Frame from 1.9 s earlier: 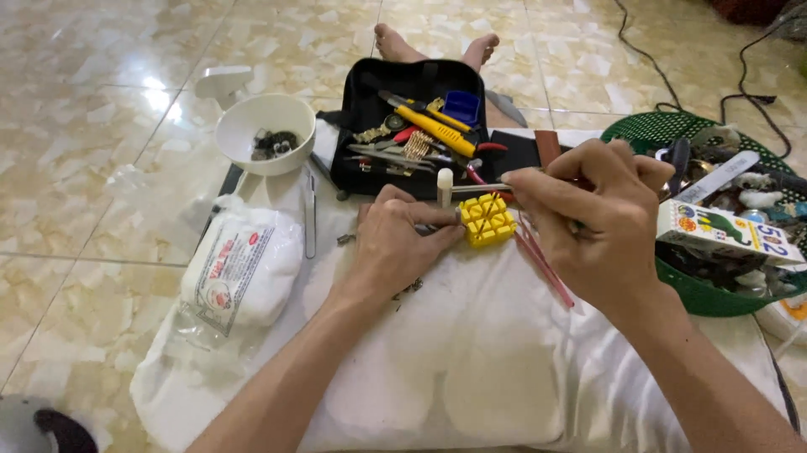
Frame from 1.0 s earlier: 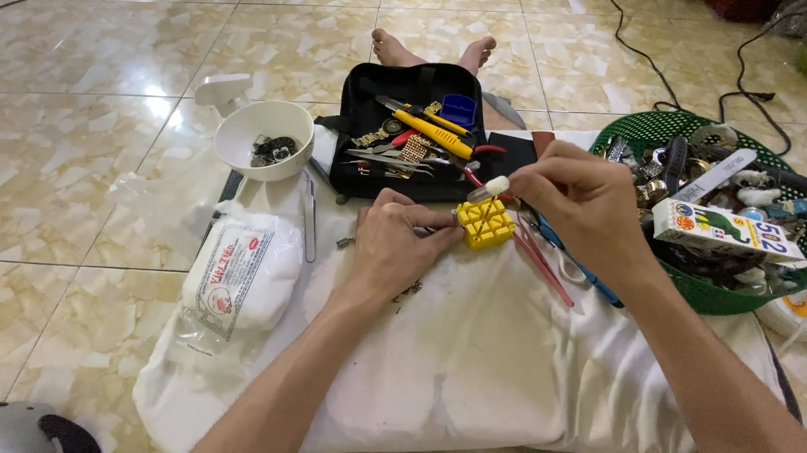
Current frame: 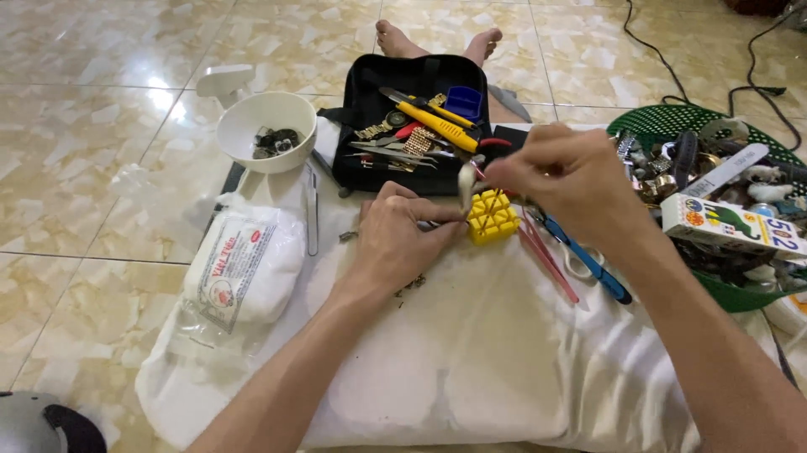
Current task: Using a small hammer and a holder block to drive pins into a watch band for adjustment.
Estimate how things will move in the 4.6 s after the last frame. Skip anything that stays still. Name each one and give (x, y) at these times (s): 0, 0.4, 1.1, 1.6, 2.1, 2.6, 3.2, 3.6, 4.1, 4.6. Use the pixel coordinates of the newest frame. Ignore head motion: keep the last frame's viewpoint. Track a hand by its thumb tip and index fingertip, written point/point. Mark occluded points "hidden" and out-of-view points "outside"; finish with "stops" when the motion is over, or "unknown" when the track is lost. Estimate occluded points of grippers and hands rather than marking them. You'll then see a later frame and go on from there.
small metal hammer with white tip: (482, 184) (488, 173) (496, 154) (469, 189) stops
thin steel pin punch: hidden hidden hidden (467, 207) (493, 191) (470, 202) (466, 201) (454, 199) (459, 203) (459, 205)
left hand: (460, 231)/(460, 214) (459, 232)/(457, 217) (459, 228)/(460, 212) (456, 224)/(457, 216) (453, 225)/(452, 218) (447, 228)/(450, 217) (444, 227)/(449, 215) (437, 218)/(444, 211) (433, 213)/(441, 208) (429, 218)/(438, 210)
right hand: (493, 174)/(491, 172) (498, 170)/(491, 172) (505, 145)/(512, 145) (469, 223)/(459, 209) (488, 203)/(481, 193) (471, 214)/(461, 206) (467, 216)/(456, 205) (458, 208)/(454, 208) (457, 211)/(455, 205) (455, 217)/(454, 207)

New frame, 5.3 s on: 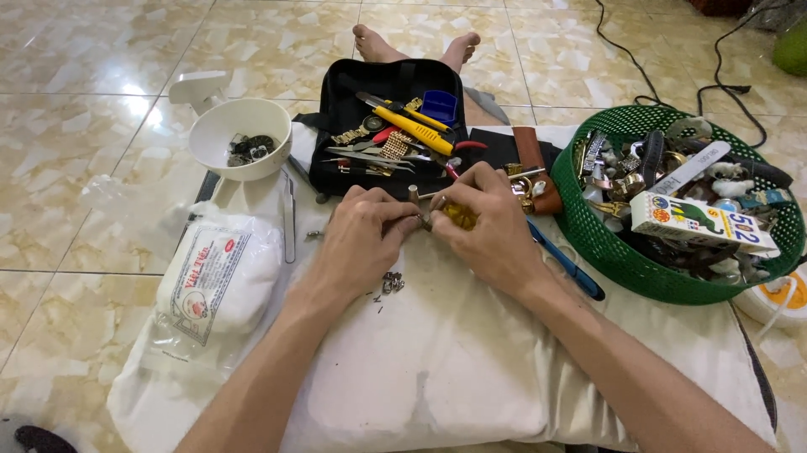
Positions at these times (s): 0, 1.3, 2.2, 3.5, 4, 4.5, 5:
left hand: (414, 219)/(418, 209) (427, 226)/(430, 218) (430, 228)/(436, 223) (425, 229)/(418, 222) (433, 228)/(436, 217) (427, 229)/(429, 207) (430, 228)/(432, 206)

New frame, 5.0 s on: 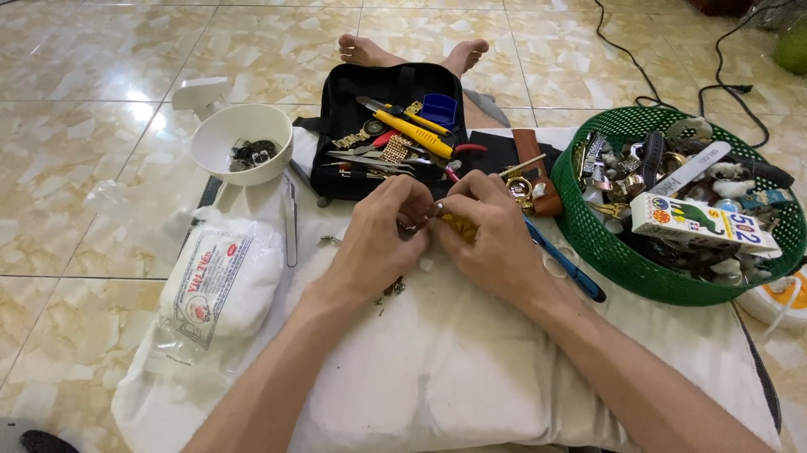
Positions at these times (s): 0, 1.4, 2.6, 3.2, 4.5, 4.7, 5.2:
silver metal watch band: (411, 226) (425, 207) (427, 203) (427, 200) (437, 203) stops
thin steel pin punch: (436, 210) (448, 212) (459, 203) (465, 199) (461, 203) stops
left hand: (430, 229)/(431, 207) (371, 193)/(379, 168) (418, 203)/(423, 197) (414, 204)/(419, 200) (420, 205)/(426, 213) (418, 204)/(427, 215) (421, 207)/(431, 218)
right hand: (430, 223)/(428, 214) (439, 224)/(436, 216) (452, 216)/(445, 193) (458, 209)/(454, 200) (456, 218)/(448, 209) stops

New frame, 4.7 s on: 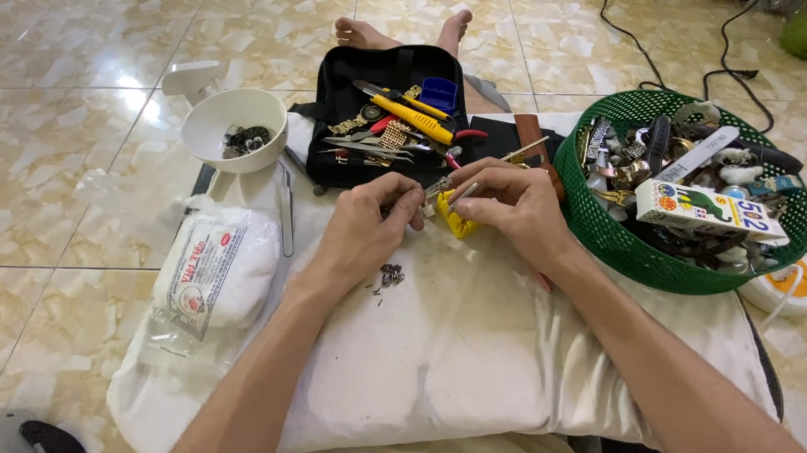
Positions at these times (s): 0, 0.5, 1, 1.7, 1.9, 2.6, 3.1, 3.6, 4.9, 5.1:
thin steel pin punch: (464, 194) (461, 197) (468, 189) (466, 199) (462, 200) (471, 188) (466, 197) (466, 195) (485, 177) (487, 177)
left hand: (417, 195)/(426, 206) (419, 198)/(430, 209) (428, 206)/(428, 207) (431, 198)/(423, 200) (430, 199)/(421, 201) (433, 198)/(429, 196) stops
right hand: (459, 205)/(450, 197) (454, 208)/(445, 198) (466, 191)/(453, 187) (459, 210)/(448, 203) (457, 215)/(445, 206) (469, 195)/(454, 192) (461, 210)/(448, 204) (463, 199)/(449, 204) (481, 183)/(467, 181) (484, 179)/(468, 177)

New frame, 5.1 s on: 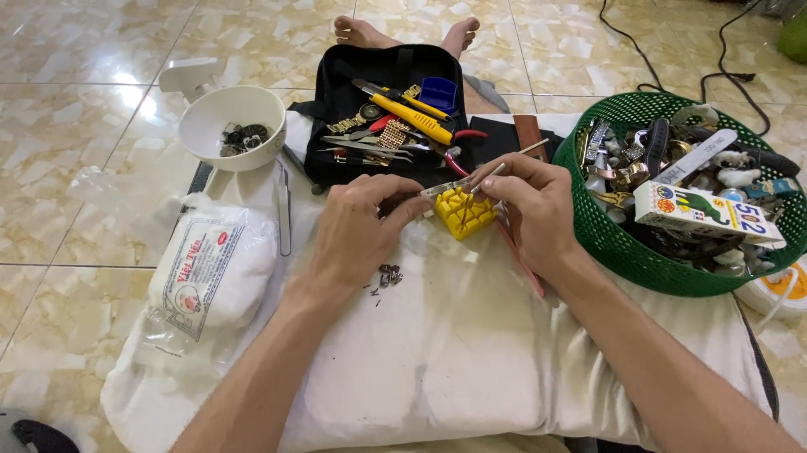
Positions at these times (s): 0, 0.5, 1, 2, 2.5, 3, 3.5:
silver metal watch band: (439, 189) (430, 193) (426, 201) (434, 193) (432, 196) (432, 200) (427, 201)
thin steel pin punch: (488, 177) (473, 192) (457, 212) (472, 187) (472, 189) (455, 177) (454, 177)
left hand: (432, 199)/(424, 193) (433, 205)/(425, 198) (436, 206)/(432, 201) (431, 194)/(433, 199) (434, 199)/(432, 198) (434, 207)/(434, 208) (433, 205)/(431, 205)
right hand: (485, 179)/(469, 177) (467, 204)/(456, 200) (455, 226)/(442, 222) (467, 192)/(458, 190) (467, 192)/(456, 188) (456, 184)/(445, 179) (453, 191)/(444, 180)

